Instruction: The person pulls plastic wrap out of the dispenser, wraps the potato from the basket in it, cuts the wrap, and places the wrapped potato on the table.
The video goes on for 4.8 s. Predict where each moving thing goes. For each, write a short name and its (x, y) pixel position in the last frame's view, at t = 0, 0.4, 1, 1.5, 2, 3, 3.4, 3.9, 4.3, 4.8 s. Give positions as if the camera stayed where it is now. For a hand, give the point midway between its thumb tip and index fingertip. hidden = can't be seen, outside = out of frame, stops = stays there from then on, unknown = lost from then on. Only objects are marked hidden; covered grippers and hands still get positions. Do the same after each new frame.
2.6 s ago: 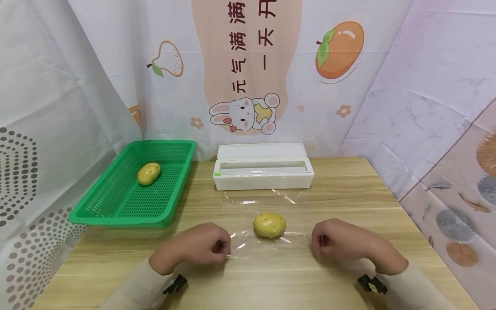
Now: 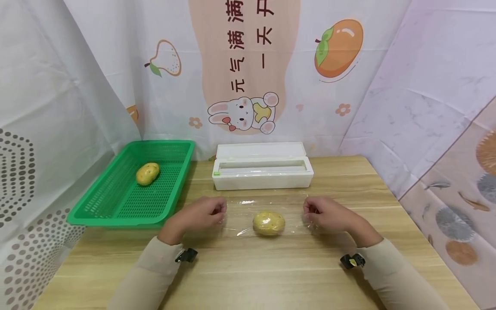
left hand: (221, 217) (224, 219) (227, 221) (227, 224) (229, 226) (238, 223) (254, 230) (259, 230) (259, 227) (258, 223)
right hand: (306, 218) (305, 219) (303, 221) (304, 223) (305, 225) (300, 221) (282, 226) (277, 229) (276, 227) (274, 223)

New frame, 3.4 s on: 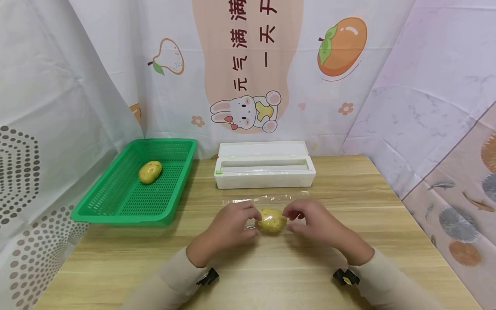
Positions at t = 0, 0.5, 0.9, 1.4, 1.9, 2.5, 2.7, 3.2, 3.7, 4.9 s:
yellow potato: (270, 220) (270, 221) (270, 219) (269, 216) (268, 211) (268, 209) (269, 208) (268, 206) (267, 203) (267, 201)
clear plastic wrap sheet: (269, 212) (270, 210) (269, 209) (270, 208) (269, 205) (267, 200) (267, 199) (267, 197) (266, 192) (263, 191)
left hand: (256, 229) (261, 229) (261, 226) (260, 222) (259, 218) (261, 212) (260, 209) (259, 204) (255, 200) (252, 197)
right hand: (284, 225) (278, 228) (278, 226) (276, 222) (273, 215) (272, 211) (272, 209) (271, 205) (273, 199) (274, 197)

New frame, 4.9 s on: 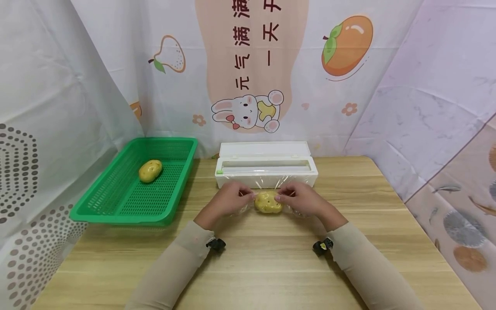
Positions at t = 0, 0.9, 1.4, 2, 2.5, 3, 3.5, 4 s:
clear plastic wrap sheet: (267, 195) (249, 203) stops
left hand: (253, 198) (229, 179) (220, 170) stops
right hand: (275, 198) (272, 189) (253, 179) (229, 172) (219, 173) (216, 171) (218, 172) (220, 173)

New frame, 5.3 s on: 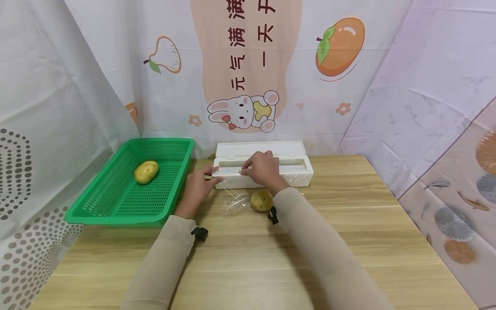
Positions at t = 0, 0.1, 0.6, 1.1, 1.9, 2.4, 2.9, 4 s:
small green slide cutter: (243, 171) (246, 171) (258, 171) (264, 170) (284, 170) (293, 170) (303, 169) (307, 168)
right hand: (239, 173) (242, 173) (254, 172) (260, 171) (282, 171) (292, 170) (301, 170) (308, 170)

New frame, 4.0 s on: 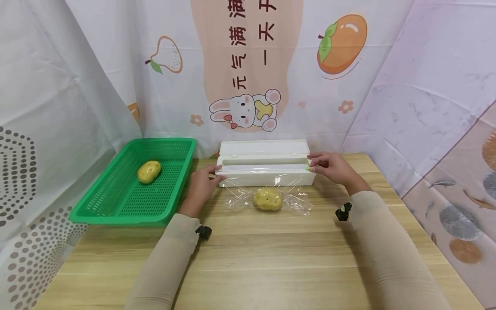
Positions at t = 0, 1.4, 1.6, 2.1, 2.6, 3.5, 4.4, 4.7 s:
clear plastic wrap sheet: (267, 194) (267, 191) (267, 191) (268, 194) (268, 199) (266, 197) (268, 204) (269, 204)
left hand: (220, 170) (224, 176) (224, 178) (223, 190) (224, 201) (226, 206) (232, 207) (231, 207)
right hand: (310, 169) (302, 176) (302, 179) (306, 189) (303, 204) (301, 205) (300, 211) (303, 209)

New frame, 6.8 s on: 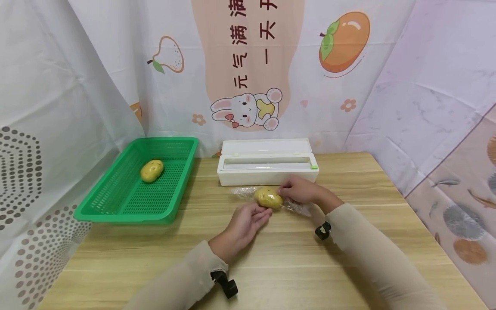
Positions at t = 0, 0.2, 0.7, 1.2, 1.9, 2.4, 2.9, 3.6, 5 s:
yellow potato: (268, 197) (270, 200) (272, 211) (268, 219) (265, 216) (265, 217) (266, 215) (265, 217) (266, 228)
clear plastic wrap sheet: (270, 199) (271, 202) (274, 217) (270, 226) (265, 227) (264, 224) (263, 222) (265, 216) (264, 221)
left hand: (262, 209) (262, 211) (258, 212) (258, 218) (258, 240) (261, 240) (259, 236) (260, 237) (261, 223)
right hand: (278, 196) (279, 200) (282, 218) (277, 228) (275, 230) (276, 250) (270, 247) (272, 235) (272, 226)

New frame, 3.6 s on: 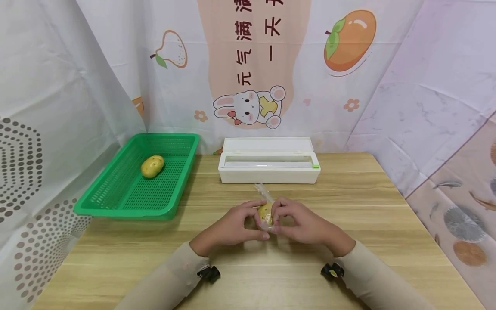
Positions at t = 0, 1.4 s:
yellow potato: (267, 215) (267, 226)
left hand: (261, 235) (262, 221)

